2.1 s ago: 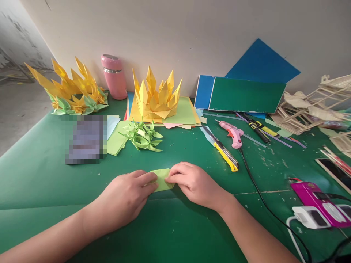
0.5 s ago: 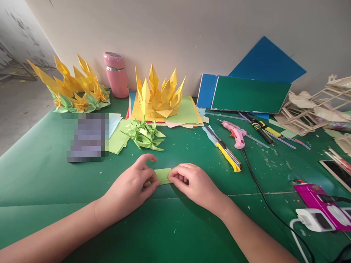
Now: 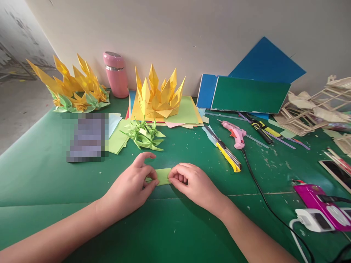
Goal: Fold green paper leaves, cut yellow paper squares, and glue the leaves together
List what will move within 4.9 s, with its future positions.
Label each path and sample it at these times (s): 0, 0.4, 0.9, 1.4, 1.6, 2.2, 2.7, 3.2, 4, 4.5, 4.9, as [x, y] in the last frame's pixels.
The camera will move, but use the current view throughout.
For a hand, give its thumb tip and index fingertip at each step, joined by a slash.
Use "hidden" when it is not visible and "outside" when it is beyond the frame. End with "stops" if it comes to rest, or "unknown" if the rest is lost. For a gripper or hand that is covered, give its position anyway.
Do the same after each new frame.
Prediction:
left hand: [154, 177]/[153, 183] [153, 176]/[156, 184] [149, 180]/[162, 185] [147, 179]/[150, 183] [153, 181]/[155, 187] [156, 176]/[155, 181] [157, 178]/[155, 183] [158, 179]/[157, 181] [155, 180]/[155, 189] [153, 181]/[159, 187] [153, 184]/[160, 188]
right hand: [171, 178]/[172, 184] [172, 177]/[173, 183] [172, 175]/[171, 183] [174, 178]/[162, 186] [174, 179]/[162, 186] [169, 174]/[162, 164] [169, 173]/[164, 174] [170, 173]/[165, 177] [170, 177]/[164, 181] [169, 177]/[165, 184] [172, 175]/[167, 182]

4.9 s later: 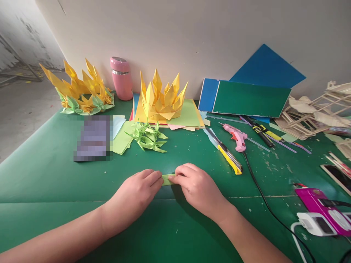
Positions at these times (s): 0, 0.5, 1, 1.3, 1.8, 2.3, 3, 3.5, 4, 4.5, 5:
light green folded paper leaf: [167, 180] [168, 180] [169, 179] [164, 180] [160, 180] [161, 173] [163, 161] [172, 170] stops
left hand: [157, 184]/[163, 188] [164, 184]/[161, 189] [161, 183]/[162, 188] [160, 178]/[160, 183] [98, 130]/[94, 140] [166, 182]/[174, 172] [166, 164]/[162, 162] [175, 163]/[170, 173] [173, 164]/[165, 176] [176, 168]/[167, 179] [177, 169]/[170, 179]
right hand: [175, 175]/[170, 183] [190, 168]/[176, 171] [179, 175]/[174, 181] [169, 187]/[164, 186] [169, 186]/[164, 186] [169, 176]/[164, 178] [164, 163]/[165, 157] [175, 168]/[176, 163] [173, 171]/[173, 169] stops

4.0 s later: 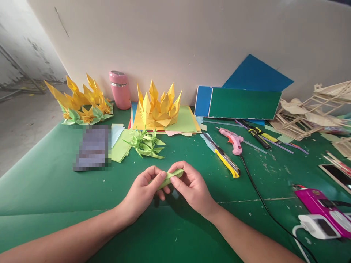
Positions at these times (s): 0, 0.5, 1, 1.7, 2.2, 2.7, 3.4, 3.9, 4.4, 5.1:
left hand: [170, 170]/[163, 182] [173, 174]/[165, 185] [174, 175]/[168, 185] [173, 175]/[166, 186] [175, 177]/[169, 186] [171, 171]/[165, 178] [170, 171]/[165, 176] [173, 172]/[171, 170] [172, 174]/[170, 169] [171, 173]/[168, 168]
right hand: [170, 177]/[170, 175] [170, 178]/[170, 176] [170, 179]/[172, 176] [169, 181]/[171, 178] [171, 181]/[172, 175] [171, 176]/[178, 168] [175, 175]/[173, 179] [175, 173]/[173, 181] [171, 175]/[176, 187] [184, 174]/[177, 177]

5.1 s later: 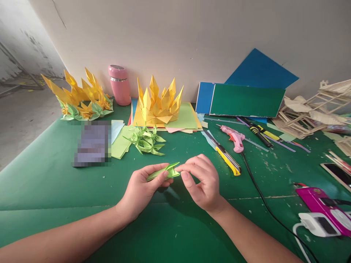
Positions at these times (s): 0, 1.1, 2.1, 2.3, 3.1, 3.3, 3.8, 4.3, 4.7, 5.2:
light green folded paper leaf: [168, 171] [169, 173] [168, 171] [168, 172] [166, 168] [166, 169] [166, 172] [164, 176] [164, 174] [165, 179]
left hand: [171, 170]/[168, 165] [171, 171]/[169, 168] [169, 170]/[168, 167] [169, 171]/[169, 169] [169, 168]/[168, 166] [166, 165]/[166, 166] [170, 170]/[167, 168] [172, 178]/[165, 173] [169, 173]/[165, 170] [169, 176]/[167, 176]
right hand: [184, 170]/[177, 174] [182, 172]/[176, 177] [174, 170]/[174, 173] [174, 171]/[175, 178] [172, 173]/[168, 175] [172, 175]/[173, 169] [169, 174]/[172, 177] [168, 177]/[170, 179] [168, 176]/[171, 177] [171, 181]/[180, 185]

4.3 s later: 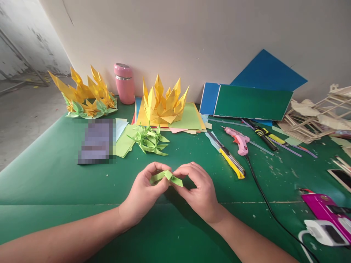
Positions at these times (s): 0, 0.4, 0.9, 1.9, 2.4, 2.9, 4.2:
right hand: [171, 177]/[173, 179] [172, 176]/[175, 177] [175, 181]/[184, 187] [181, 173]/[184, 180] [174, 175]/[179, 179] [176, 172]/[176, 176] [173, 176]/[178, 174]

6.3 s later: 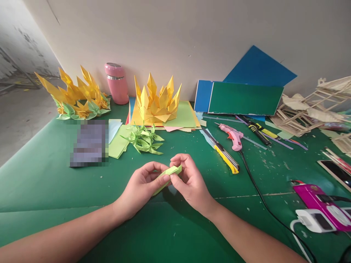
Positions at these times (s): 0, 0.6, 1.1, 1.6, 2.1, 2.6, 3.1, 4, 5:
light green folded paper leaf: [169, 174] [167, 177] [166, 183] [168, 183] [169, 184] [166, 186] [168, 178] [163, 175] [166, 174]
left hand: [175, 175]/[168, 173] [172, 169]/[167, 176] [168, 170]/[166, 180] [171, 173]/[167, 181] [172, 174]/[171, 183] [170, 174]/[166, 182] [172, 170]/[167, 179] [169, 177]/[163, 179] [170, 172]/[162, 172]
right hand: [169, 175]/[172, 163] [169, 173]/[173, 171] [169, 176]/[171, 168] [171, 179]/[173, 168] [171, 178]/[174, 167] [169, 183]/[171, 167] [168, 182]/[172, 165] [166, 174]/[168, 176] [248, 149]/[239, 144]

